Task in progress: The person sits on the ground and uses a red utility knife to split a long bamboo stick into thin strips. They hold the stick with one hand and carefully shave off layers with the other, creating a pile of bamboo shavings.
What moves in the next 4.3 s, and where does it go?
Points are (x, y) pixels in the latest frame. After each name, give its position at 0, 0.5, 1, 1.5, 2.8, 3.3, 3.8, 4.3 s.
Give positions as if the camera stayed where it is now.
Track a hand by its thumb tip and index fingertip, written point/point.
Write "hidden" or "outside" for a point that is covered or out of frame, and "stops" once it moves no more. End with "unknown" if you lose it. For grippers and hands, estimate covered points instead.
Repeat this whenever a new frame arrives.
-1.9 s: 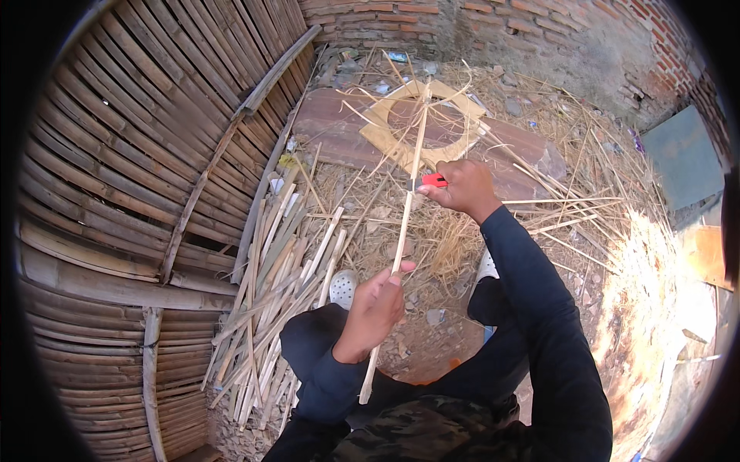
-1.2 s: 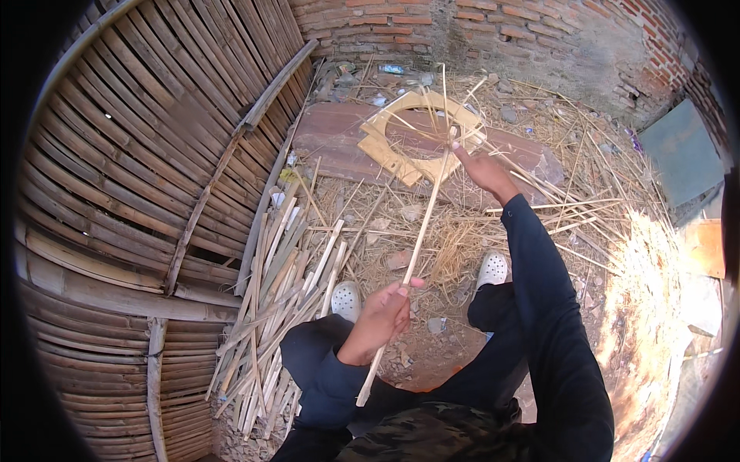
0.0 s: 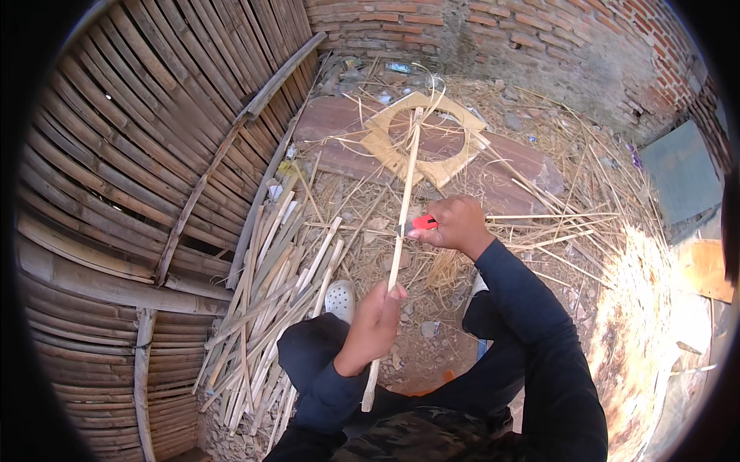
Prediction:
long bamboo stick: (398, 245) (409, 245) (440, 262) (429, 250) (413, 247) (411, 244) (448, 267) (431, 256)
red utility knife: (431, 222) (444, 195) (484, 166) (479, 175) (440, 226) (437, 207) (490, 164) (482, 179)
left hand: (398, 292)/(403, 297) (406, 296)/(411, 300) (432, 313)/(435, 316) (414, 290)/(425, 302) (407, 288)/(420, 298) (408, 287)/(419, 296) (437, 320)/(444, 329) (412, 303)/(420, 317)
right hand: (407, 238)/(437, 224) (422, 207)/(448, 196) (467, 164)/(486, 172) (479, 146)/(488, 184) (416, 243)/(448, 226) (416, 219)/(446, 205) (473, 161)/(490, 166) (483, 151)/(492, 189)

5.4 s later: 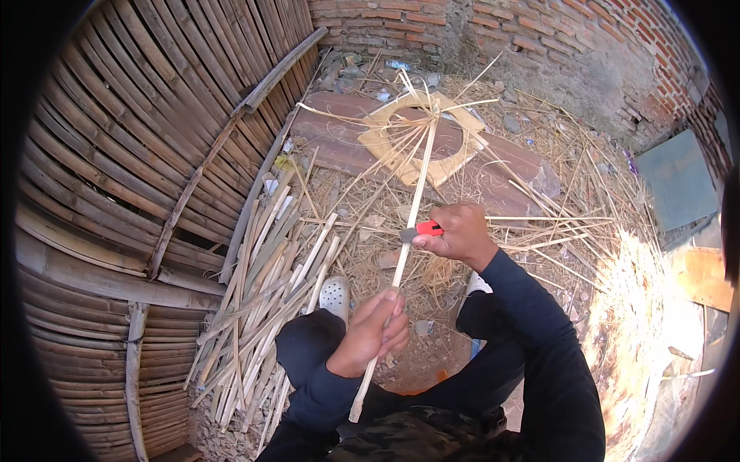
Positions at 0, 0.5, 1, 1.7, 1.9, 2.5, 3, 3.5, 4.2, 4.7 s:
long bamboo stick: (406, 246) (439, 257) (403, 239) (395, 244) (397, 245) (425, 251) (403, 242) (395, 247) stops
red utility knife: (435, 229) (488, 164) (446, 213) (424, 239) (427, 225) (470, 167) (425, 246) (423, 240) (417, 252) (427, 222)
left hand: (393, 292)/(398, 313) (423, 306)/(423, 327) (402, 290)/(408, 299) (397, 291)/(406, 294) (400, 292)/(411, 297) (414, 306)/(424, 304) (399, 299)/(405, 283) stops
right hand: (410, 245)/(438, 230) (480, 153)/(487, 177) (447, 200)/(451, 231) (405, 253)/(436, 239) (406, 234)/(434, 223) (460, 154)/(461, 181) (407, 256)/(434, 247) (401, 256)/(424, 244) (396, 263)/(421, 256) (406, 230)/(432, 226)

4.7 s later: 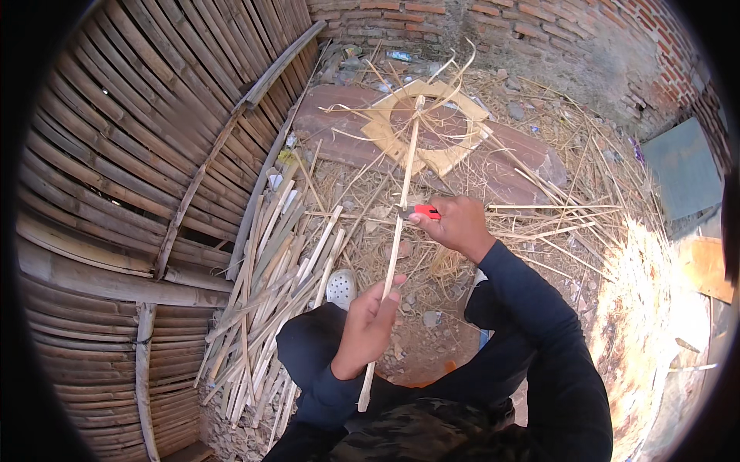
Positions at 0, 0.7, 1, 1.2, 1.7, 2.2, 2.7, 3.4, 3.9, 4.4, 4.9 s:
long bamboo stick: (398, 238) (419, 252) (400, 241) (396, 235) (398, 244) (418, 252) (390, 236) (403, 242) (413, 240) (402, 240) (403, 244)
red utility knife: (431, 213) (450, 172) (443, 205) (424, 240) (428, 206) (460, 164) (414, 257) (431, 212) (454, 197) (422, 255) (429, 229)
left hand: (397, 293)/(404, 275) (410, 310)/(416, 295) (394, 304)/(401, 284) (393, 299)/(399, 279) (396, 307)/(404, 288) (412, 308)/(420, 294) (382, 286)/(401, 280) (393, 302)/(413, 298) (395, 297)/(416, 305) (387, 290)/(401, 311) (392, 296)/(403, 318)
right hand: (409, 221)/(436, 217) (433, 168)/(456, 185) (425, 212)/(448, 213) (404, 253)/(430, 243) (409, 210)/(435, 208) (443, 158)/(463, 174) (397, 266)/(424, 253) (410, 224)/(436, 217) (436, 198)/(457, 207) (405, 262)/(431, 247) (407, 244)/(433, 230)

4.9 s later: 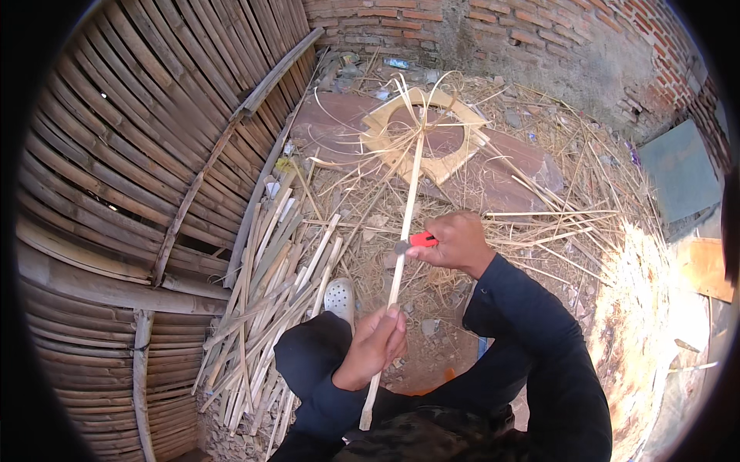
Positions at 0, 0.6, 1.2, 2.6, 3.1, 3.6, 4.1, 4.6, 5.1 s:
long bamboo stick: (401, 254) (401, 252) (399, 248) (393, 249) (390, 255) (394, 254) (415, 271) (417, 260) (403, 241)
red utility knife: (427, 239) (444, 215) (425, 245) (424, 269) (418, 248) (418, 254) (465, 169) (469, 172) (430, 244)
left hand: (391, 306)/(403, 328) (397, 304)/(408, 322) (412, 323)/(404, 322) (396, 322)/(403, 313) (394, 341)/(397, 317) (395, 348)/(396, 324) (410, 355)/(407, 336) (417, 334)/(413, 324) (412, 336)/(405, 321)
right hand: (406, 254)/(430, 239) (426, 220)/(450, 224) (401, 268)/(424, 255) (405, 283)/(431, 267) (399, 265)/(425, 254) (399, 262)/(428, 251) (448, 166)/(468, 178) (449, 173)/(468, 186) (407, 266)/(440, 250)

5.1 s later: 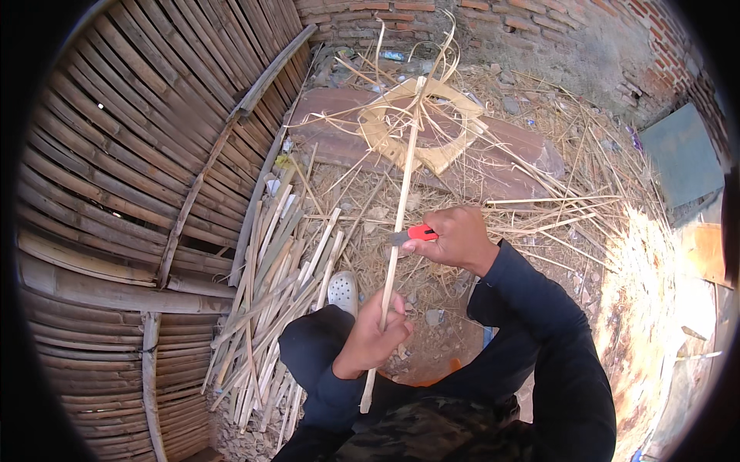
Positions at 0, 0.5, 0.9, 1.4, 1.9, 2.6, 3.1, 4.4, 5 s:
long bamboo stick: (398, 231) (399, 235) (396, 239) (396, 237) (427, 250) (388, 242) (400, 252) (422, 255) (398, 243)
red utility knife: (425, 233) (411, 275) (411, 271) (429, 213) (472, 156) (417, 233) (427, 211) (469, 160) (428, 217)
left hand: (410, 326)/(402, 311) (405, 331)/(398, 316) (404, 334)/(398, 317) (408, 336)/(401, 320) (420, 347)/(416, 329) (409, 315)/(398, 302) (416, 336)/(405, 319) (427, 338)/(418, 323) (391, 297)/(400, 312)
right hand: (403, 256)/(436, 239) (395, 283)/(424, 259) (393, 290)/(418, 264) (406, 233)/(436, 223) (448, 154)/(469, 162) (398, 251)/(424, 237) (410, 224)/(440, 222) (449, 158)/(467, 164) (406, 238)/(435, 231)

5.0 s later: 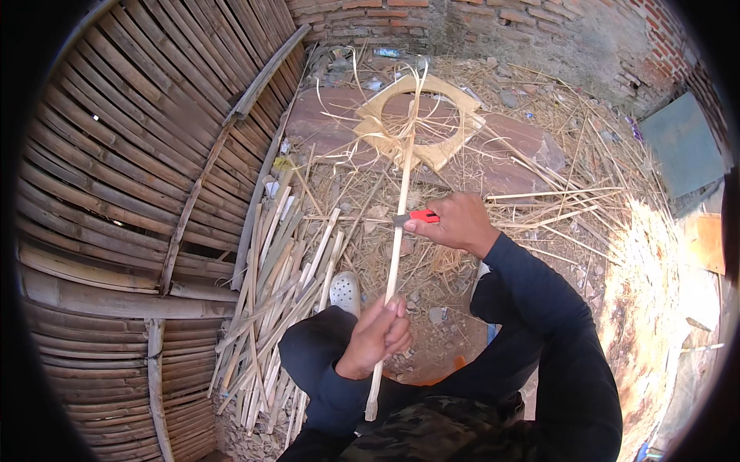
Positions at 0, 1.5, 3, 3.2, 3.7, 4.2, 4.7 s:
long bamboo stick: (397, 245) (393, 242) (393, 241) (397, 238) (407, 248) (420, 253) (402, 255)
red utility knife: (427, 217) (420, 245) (425, 239) (419, 258) (443, 191) (463, 156) (430, 208)
left hand: (391, 299)/(401, 314) (380, 288)/(388, 322) (386, 295)/(387, 330) (393, 303)/(393, 333) (402, 311)/(399, 337) (414, 308)/(412, 328) (399, 311)/(404, 308)
right hand: (405, 239)/(435, 231) (402, 260)/(429, 246) (404, 263)/(434, 244) (400, 266)/(429, 247) (419, 206)/(444, 201) (445, 159)/(462, 175) (405, 228)/(435, 223)

